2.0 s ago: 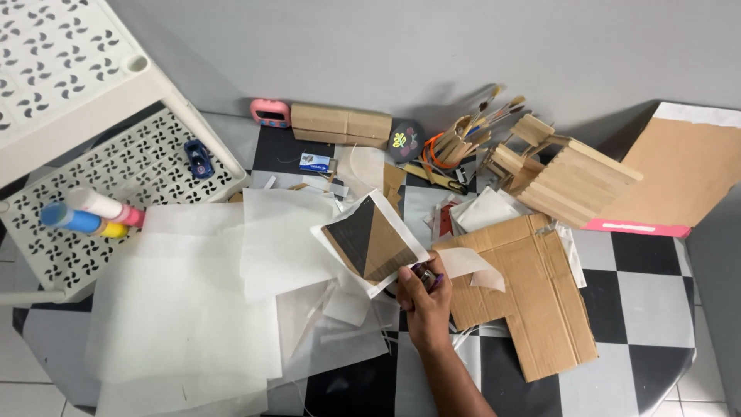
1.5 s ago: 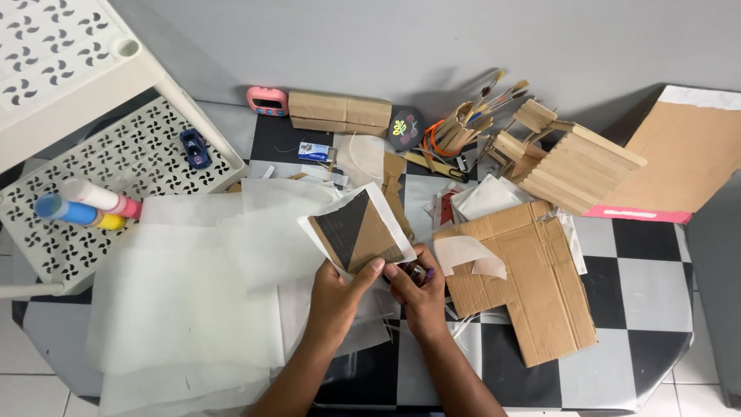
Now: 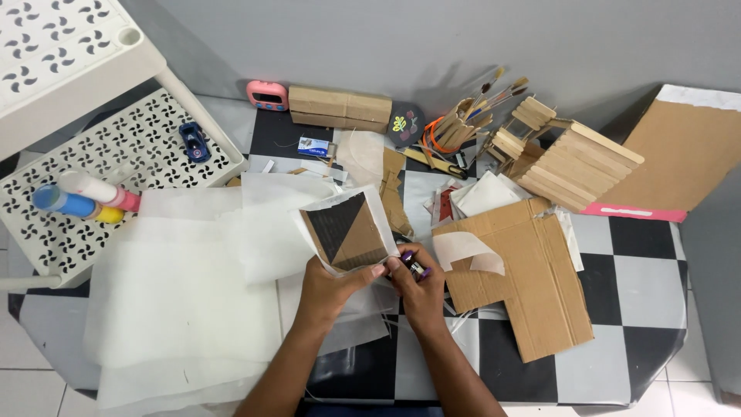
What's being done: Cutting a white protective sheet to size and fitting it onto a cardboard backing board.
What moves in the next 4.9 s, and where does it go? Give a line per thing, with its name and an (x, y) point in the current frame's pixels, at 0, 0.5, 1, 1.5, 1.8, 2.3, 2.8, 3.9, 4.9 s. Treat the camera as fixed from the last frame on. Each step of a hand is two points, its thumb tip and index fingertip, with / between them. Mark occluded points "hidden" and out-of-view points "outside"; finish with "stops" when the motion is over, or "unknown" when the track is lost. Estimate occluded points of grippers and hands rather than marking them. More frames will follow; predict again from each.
cardboard piece wrapped in white sheet: (345, 232) (338, 229) (332, 231) (325, 234) (326, 236) (323, 237) (345, 225) (341, 220) (341, 259)
small purple stapler: (413, 266) (409, 265) (401, 282) (385, 304) (388, 313) (404, 276) (414, 273) (404, 281) (376, 281)
left hand: (389, 268)/(367, 241) (385, 256)/(360, 234) (381, 257)/(358, 237) (366, 260)/(355, 251) (378, 262)/(364, 257) (370, 265)/(363, 249) (370, 257)/(353, 236) (365, 263)/(364, 259) (369, 277)/(362, 255)
right hand: (389, 257)/(389, 256) (384, 254)/(385, 254) (378, 259)/(381, 257) (375, 272)/(367, 266) (378, 279)/(370, 276) (372, 268)/(378, 264) (381, 259)/(386, 256) (370, 285)/(389, 256) (368, 291)/(382, 273)

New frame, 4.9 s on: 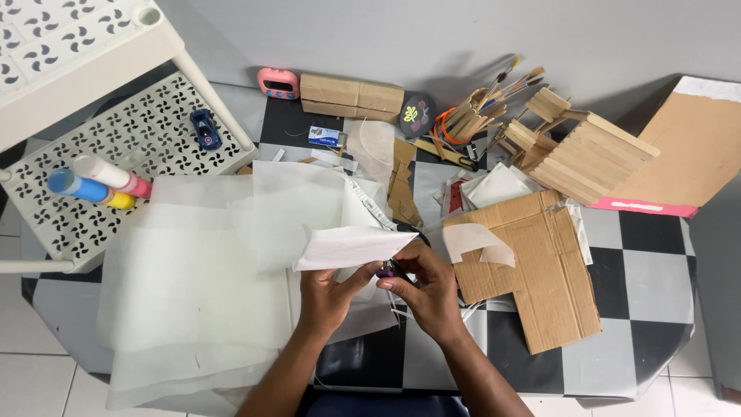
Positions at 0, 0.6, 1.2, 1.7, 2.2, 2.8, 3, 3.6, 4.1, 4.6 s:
cardboard piece wrapped in white sheet: (353, 248) (351, 245) (352, 241) (353, 244) (361, 237) (370, 223) (369, 224) (363, 220) (379, 239) (381, 241)
small purple stapler: (387, 271) (387, 279) (387, 280) (387, 279) (389, 277) (386, 266) (384, 263) (394, 270) (440, 268) (447, 259)
left hand: (381, 266)/(374, 244) (376, 272)/(375, 245) (373, 271)/(371, 241) (366, 277)/(367, 248) (377, 270)/(372, 231) (399, 279)/(390, 242) (393, 272)/(382, 241) (363, 239)/(358, 226) (372, 254)/(369, 252) (346, 250)/(353, 230)
right hand: (379, 281)/(393, 263) (376, 291)/(388, 269) (373, 293)/(384, 271) (375, 296)/(388, 278) (377, 287)/(389, 274) (380, 267)/(384, 256) (381, 263)/(386, 256) (388, 268)/(384, 256) (420, 275)/(419, 267) (420, 258)/(426, 256)

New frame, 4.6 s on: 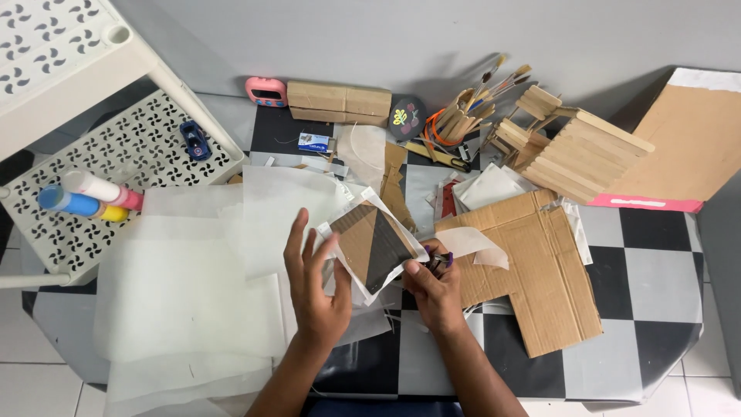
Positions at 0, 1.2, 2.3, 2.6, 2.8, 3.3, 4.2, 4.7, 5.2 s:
cardboard piece wrapped in white sheet: (370, 246) (351, 228) (345, 245) stops
small purple stapler: (438, 262) (401, 284) (418, 278) (418, 276) (419, 276) (422, 276) (419, 275) (421, 272) (413, 282)
left hand: (331, 256)/(335, 236) (370, 261)/(365, 247) (379, 263)/(378, 255) (383, 269)/(379, 253) (379, 267)/(372, 247) (380, 268)/(373, 246) (381, 270)/(389, 274) (375, 266)/(371, 251) (370, 263)/(363, 243)
right hand: (410, 262)/(416, 259) (375, 282)/(381, 267) (386, 276)/(399, 264) (395, 268)/(400, 263) (395, 269)/(399, 263) (398, 275)/(397, 266) (390, 273)/(397, 267) (397, 270)/(397, 264) (378, 286)/(391, 266)

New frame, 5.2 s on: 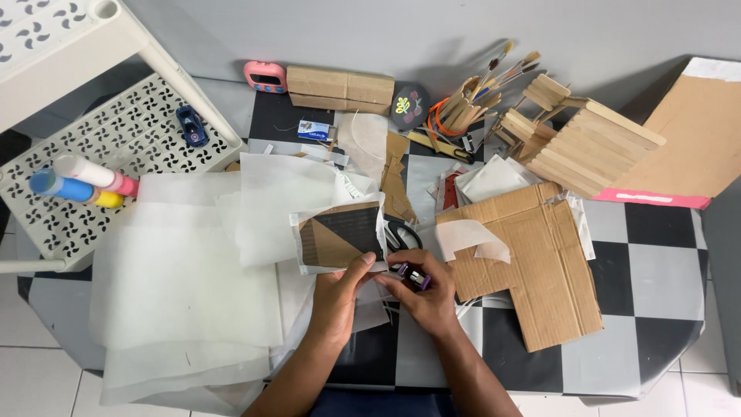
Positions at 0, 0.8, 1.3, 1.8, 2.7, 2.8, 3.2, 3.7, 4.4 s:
cardboard piece wrapped in white sheet: (340, 236) (339, 231) (340, 237) (351, 239) (367, 279) (367, 279) (377, 283) (377, 285) (371, 285)
small purple stapler: (413, 277) (416, 280) (418, 275) (395, 269) (415, 237) (412, 236) (412, 242) (406, 248) (405, 254)
left hand: (370, 257)/(363, 236) (378, 263)/(370, 243) (377, 265)/(386, 254) (347, 257)/(349, 212) (366, 275)/(353, 253) (359, 268)/(354, 256) (357, 247)/(364, 252) (362, 253)/(364, 251) (351, 250)/(365, 250)
right hand: (377, 280)/(391, 260) (385, 269)/(390, 252) (387, 264)/(390, 253) (370, 262)/(383, 250) (383, 248)/(389, 237) (380, 249)/(389, 240) (382, 263)/(388, 248) (380, 263)/(383, 253) (381, 272)/(381, 256)

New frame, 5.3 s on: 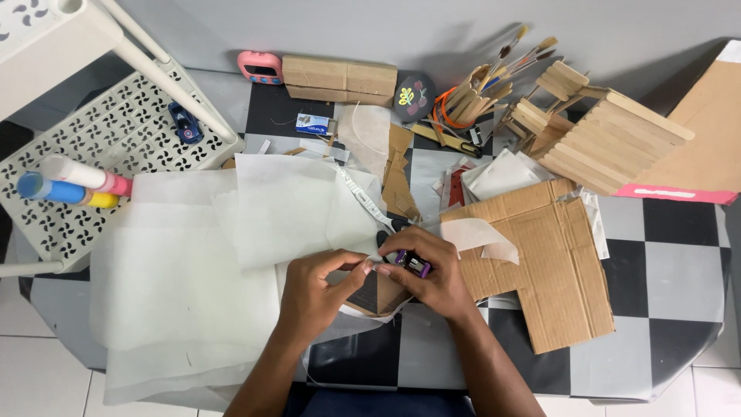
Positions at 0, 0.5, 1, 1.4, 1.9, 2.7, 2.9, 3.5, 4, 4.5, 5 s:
cardboard piece wrapped in white sheet: (370, 292) (376, 297) (376, 298) (373, 297) (381, 279) (392, 238) (392, 242) (387, 277) (364, 286) (368, 297) (367, 309)
small purple stapler: (411, 264) (411, 262) (412, 267) (398, 284) (387, 296) (394, 329) (397, 327) (386, 310) (390, 301) (391, 271) (406, 272)
left hand: (369, 266)/(374, 265) (374, 276)/(378, 272) (377, 278)/(379, 275) (376, 270)/(378, 269) (356, 260)/(369, 252) (365, 286)/(359, 265) (360, 281)/(356, 257) (355, 278)/(343, 251) (353, 264)/(345, 247) (366, 268)/(355, 242) (364, 281)/(363, 248)
right hand: (376, 269)/(379, 252) (381, 268)/(383, 262) (382, 269)/(383, 267) (386, 264)/(384, 261) (373, 274)/(367, 252) (365, 297)/(379, 278) (372, 286)/(373, 276) (375, 273)/(365, 261) (389, 271)/(361, 259) (370, 258)/(364, 250) (378, 264)/(371, 267)

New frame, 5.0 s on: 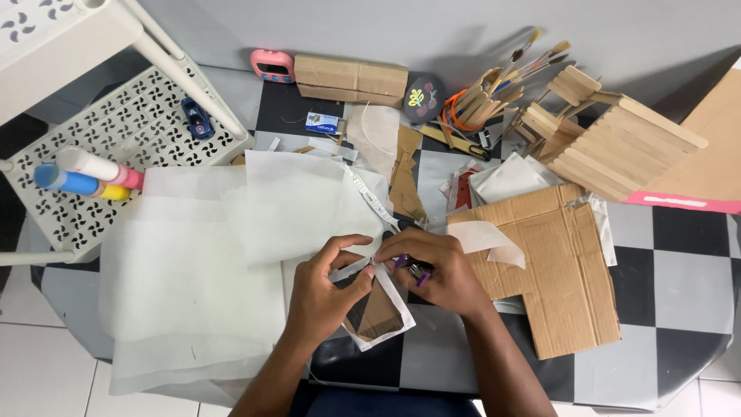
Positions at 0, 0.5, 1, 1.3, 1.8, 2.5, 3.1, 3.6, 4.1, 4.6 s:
cardboard piece wrapped in white sheet: (373, 306) (368, 316) (366, 320) (361, 321) (360, 321) (369, 300) (371, 297) (365, 303) (361, 319) (356, 326)
small purple stapler: (412, 270) (416, 265) (407, 271) (402, 277) (404, 279) (405, 251) (407, 249) (405, 262) (407, 268) (403, 271)
left hand: (370, 277)/(369, 245) (377, 288)/(382, 258) (380, 283)/(381, 259) (371, 287)/(378, 256) (369, 281)/(375, 252) (368, 261)/(374, 249) (375, 265)/(373, 243) (373, 278)/(376, 252) (373, 294)/(378, 263) (371, 297)/(376, 266)
right hand: (385, 261)/(378, 263) (386, 272)/(383, 264) (381, 274)/(381, 271) (373, 278)/(377, 274) (374, 276)/(375, 274) (372, 259)/(375, 244) (373, 255)/(377, 244) (380, 268)/(373, 258) (380, 279)/(372, 270) (377, 280)/(373, 275)

